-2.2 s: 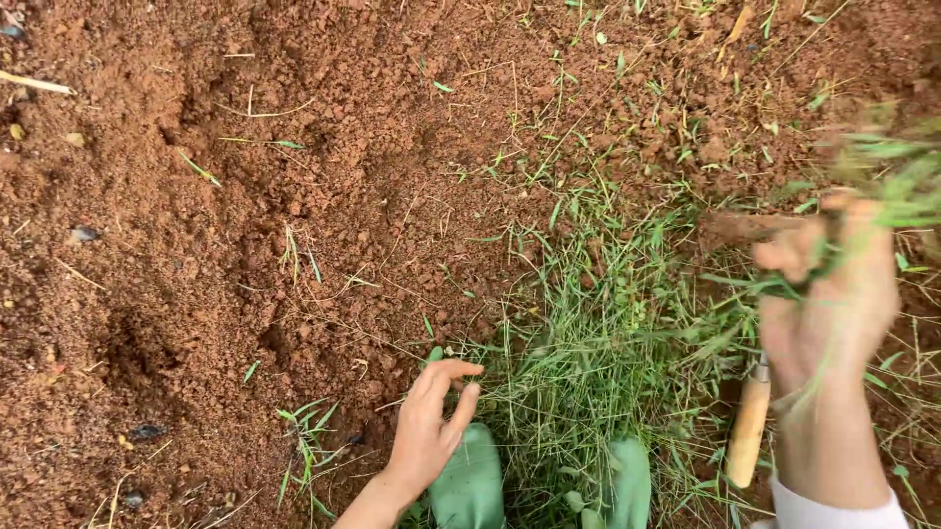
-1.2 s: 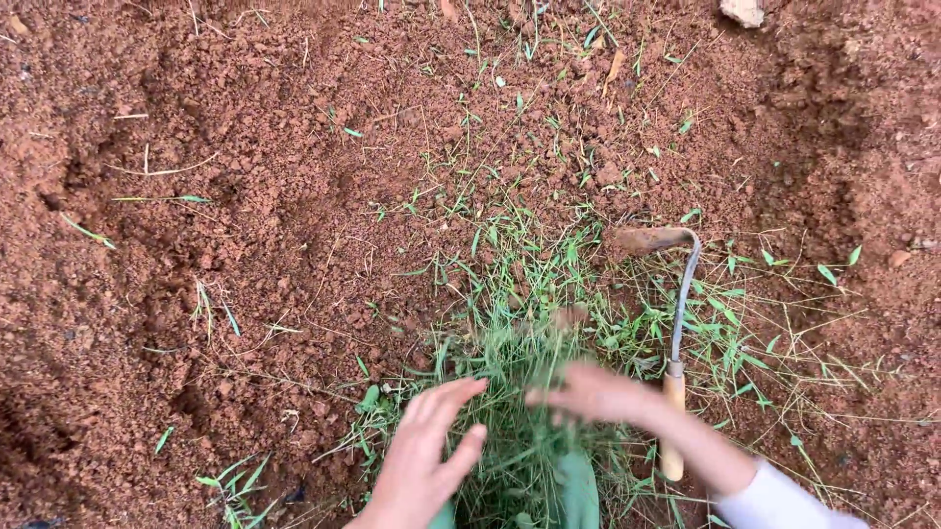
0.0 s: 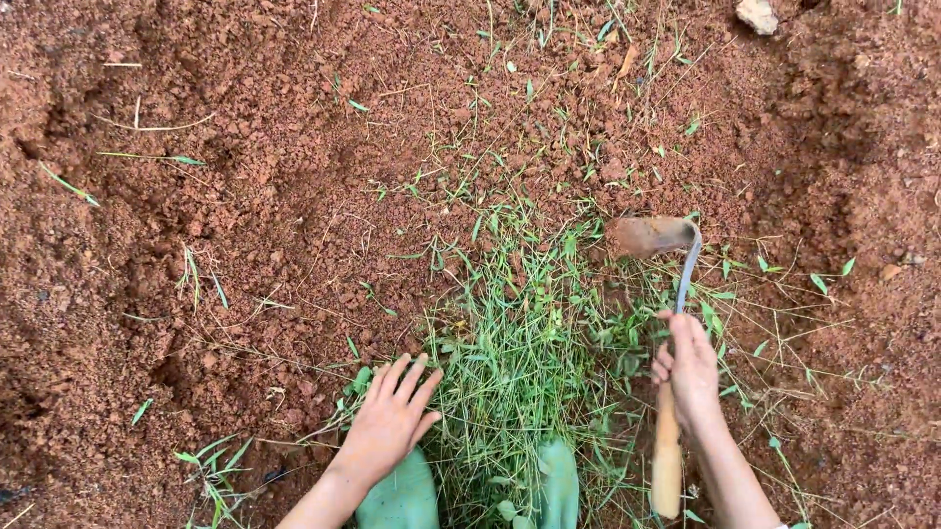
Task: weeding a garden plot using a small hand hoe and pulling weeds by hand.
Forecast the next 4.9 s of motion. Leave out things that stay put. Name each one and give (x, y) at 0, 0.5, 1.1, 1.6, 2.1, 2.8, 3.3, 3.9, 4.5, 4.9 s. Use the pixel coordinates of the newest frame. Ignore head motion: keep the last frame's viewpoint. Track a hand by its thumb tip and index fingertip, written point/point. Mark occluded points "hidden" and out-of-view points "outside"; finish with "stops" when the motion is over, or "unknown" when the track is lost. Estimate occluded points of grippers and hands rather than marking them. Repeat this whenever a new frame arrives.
small hand hoe with wooden handle: (676, 331) (626, 178) (684, 161) (596, 161) (688, 239) (533, 226) (543, 221) (599, 257) (632, 141) (582, 121)
left hand: (439, 413)/(435, 369) (436, 406)/(434, 359) (438, 403)/(438, 354) (456, 350)/(454, 332) (492, 213)/(504, 153) (474, 363)/(486, 361) (535, 405)/(520, 394) (433, 213)/(428, 192) (423, 241)/(412, 215) (407, 270)/(406, 250)
right hand: (669, 323)/(654, 322) (601, 221)/(596, 227) (655, 191)/(642, 197) (581, 195)/(574, 209) (676, 263)/(661, 278) (535, 228)/(532, 243) (541, 228)/(535, 244) (590, 265)/(591, 284) (598, 188)/(586, 204) (564, 156)/(556, 182)

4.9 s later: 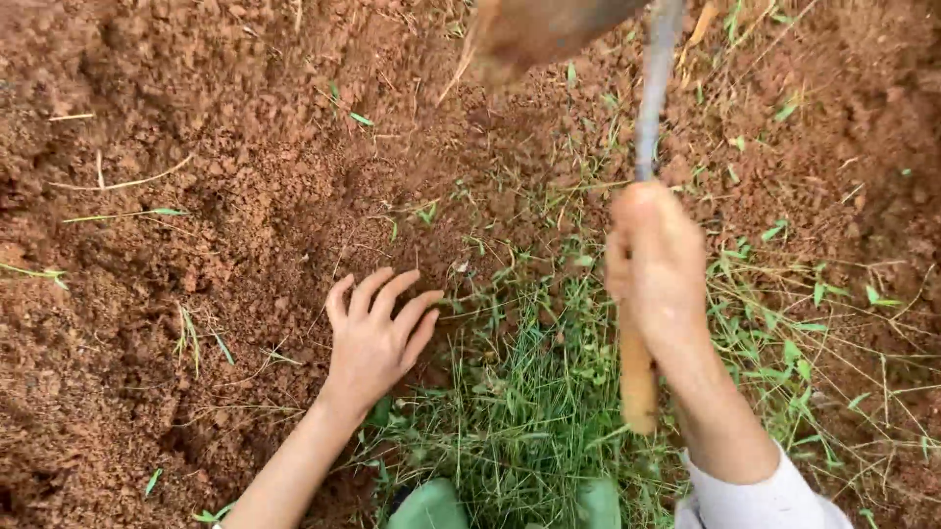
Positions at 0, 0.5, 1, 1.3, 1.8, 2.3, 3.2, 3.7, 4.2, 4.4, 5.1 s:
small hand hoe with wooden handle: (644, 169) (601, 336) (562, 248) (604, 185) (618, 210) (691, 259) (616, 242) (811, 403) (668, 317) (752, 383) (820, 416)
left hand: (432, 312)/(431, 290) (419, 302)/(417, 288) (396, 278)/(385, 261) (382, 279)/(367, 263) (382, 279)/(370, 263) (415, 232)/(405, 199) (378, 272)/(401, 263) (582, 242)/(576, 198) (510, 390)/(508, 365) (534, 332)/(541, 315) (631, 74)/(628, 57)
right hand: (617, 193)/(606, 222) (605, 331)/(601, 356) (558, 255)/(551, 275) (585, 218)/(575, 239) (581, 252)/(567, 269) (678, 279)/(653, 302) (609, 263)/(596, 290) (797, 422)/(770, 445) (668, 320)/(652, 335) (738, 396)/(715, 416) (802, 431)/(771, 439)

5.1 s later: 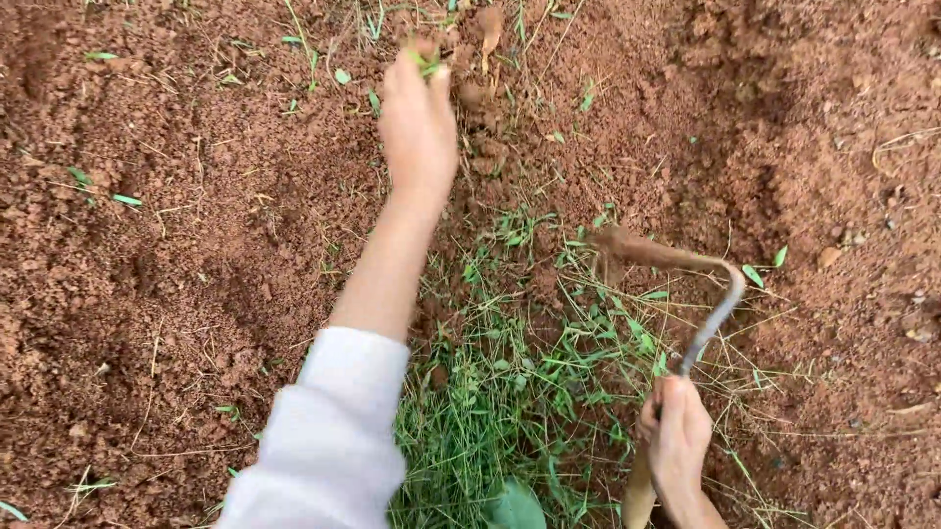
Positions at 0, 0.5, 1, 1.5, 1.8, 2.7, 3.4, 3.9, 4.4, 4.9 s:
small hand hoe with wooden handle: (685, 367) (635, 243) (682, 293) (684, 247) (587, 282) (607, 302) (729, 329) (630, 307) (583, 371) (531, 365)
bunch of leafy weeds with long stems: (426, 62) (469, 128) (498, 175) (505, 204) (501, 225) (432, 237) (502, 205) (321, 435) (277, 421) (206, 399)
left hand: (442, 77)/(437, 60) (513, 223)/(464, 193) (494, 194)/(495, 198) (484, 216)/(485, 213) (480, 236)/(480, 231) (462, 261)/(448, 256) (500, 226)/(508, 218) (342, 421)/(353, 404) unknown
right hand: (674, 386)/(652, 399) (624, 246)/(605, 270) (670, 307)/(649, 331) (643, 261)/(621, 286) (578, 269)/(566, 296) (592, 287)/(582, 308) (708, 334)/(682, 359) (611, 283)/(599, 298) (567, 369)/(569, 389) (548, 196)/(562, 166)

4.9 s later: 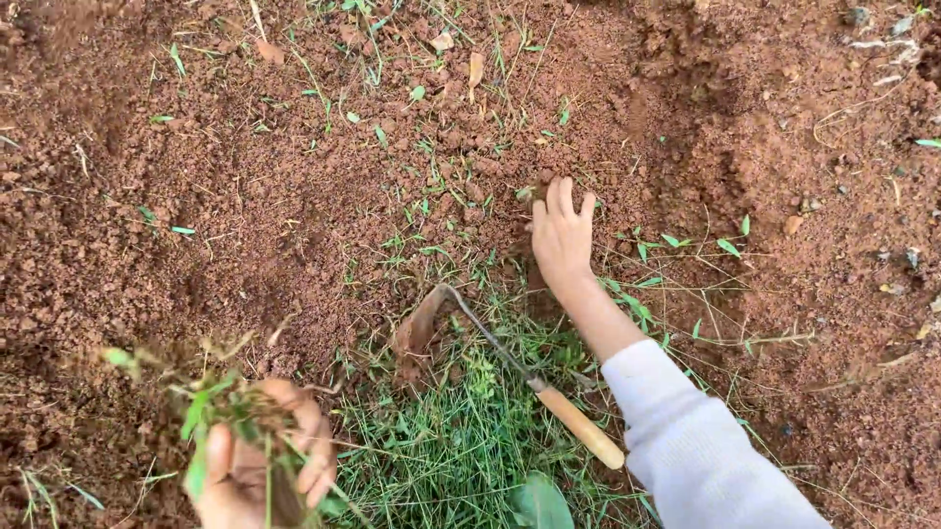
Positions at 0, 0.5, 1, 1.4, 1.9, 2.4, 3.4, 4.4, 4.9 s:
bunch of leafy weeds with long stems: (235, 411) (393, 369) (452, 378) (377, 369) (445, 379) (393, 370) (397, 394) (389, 393) (396, 395)
left hand: (222, 423)/(294, 399) (411, 372)/(431, 376) (470, 415)/(481, 400) (402, 385)/(423, 394) (441, 378)/(476, 392) (402, 388)/(425, 403) (407, 412)/(441, 428) stops
right hand: (529, 217)/(538, 188) (510, 275)/(494, 281) (491, 386)/(472, 370) (588, 306)/(618, 300) (477, 429)/(462, 426) (538, 300)/(543, 259) (574, 199)/(604, 210) (561, 228)/(570, 244) (649, 266)/(652, 237)

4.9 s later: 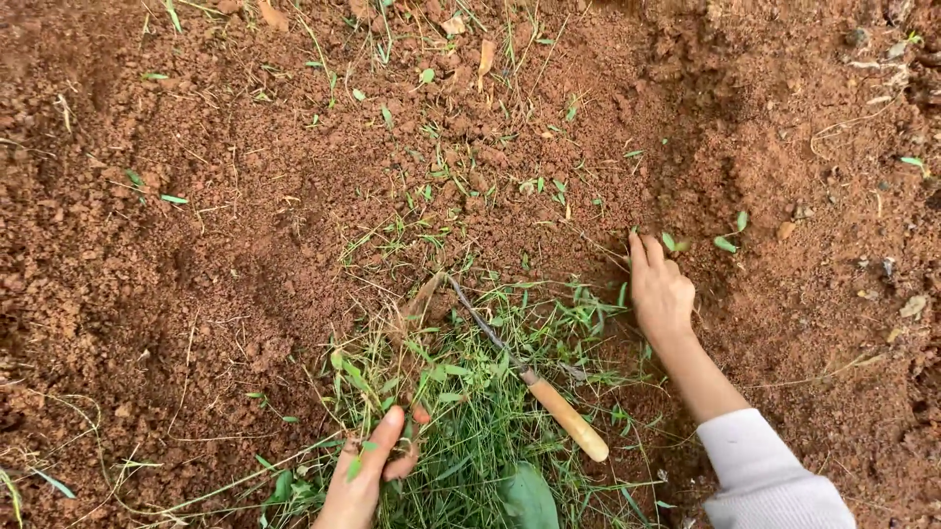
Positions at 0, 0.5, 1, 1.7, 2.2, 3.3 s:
bunch of leafy weeds with long stems: (382, 389) (386, 386) (366, 384) (248, 407) (235, 419) hidden
left hand: (396, 410)/(426, 423) (409, 411)/(436, 417) (362, 374)/(392, 394) (262, 415)/(289, 410) (247, 447)/(296, 429) outside
right hand: (638, 261)/(643, 233) (617, 264)/(616, 263) (455, 435)/(443, 395) (557, 176)/(561, 198) (405, 356)/(354, 358) unknown

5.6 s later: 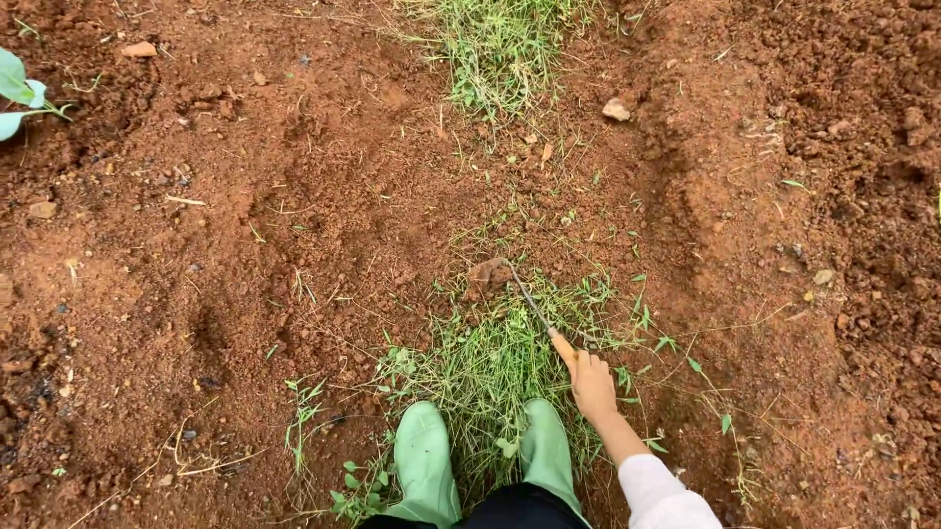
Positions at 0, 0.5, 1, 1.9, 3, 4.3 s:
small hand hoe with wooden handle: (541, 319) (539, 332) (621, 363) (621, 424) (595, 442) (602, 395)
right hand: (571, 364)/(579, 360) (530, 360)/(535, 360) (631, 412)/(647, 392) (602, 479)/(619, 477) (591, 486)/(594, 497) (577, 408)/(577, 409)

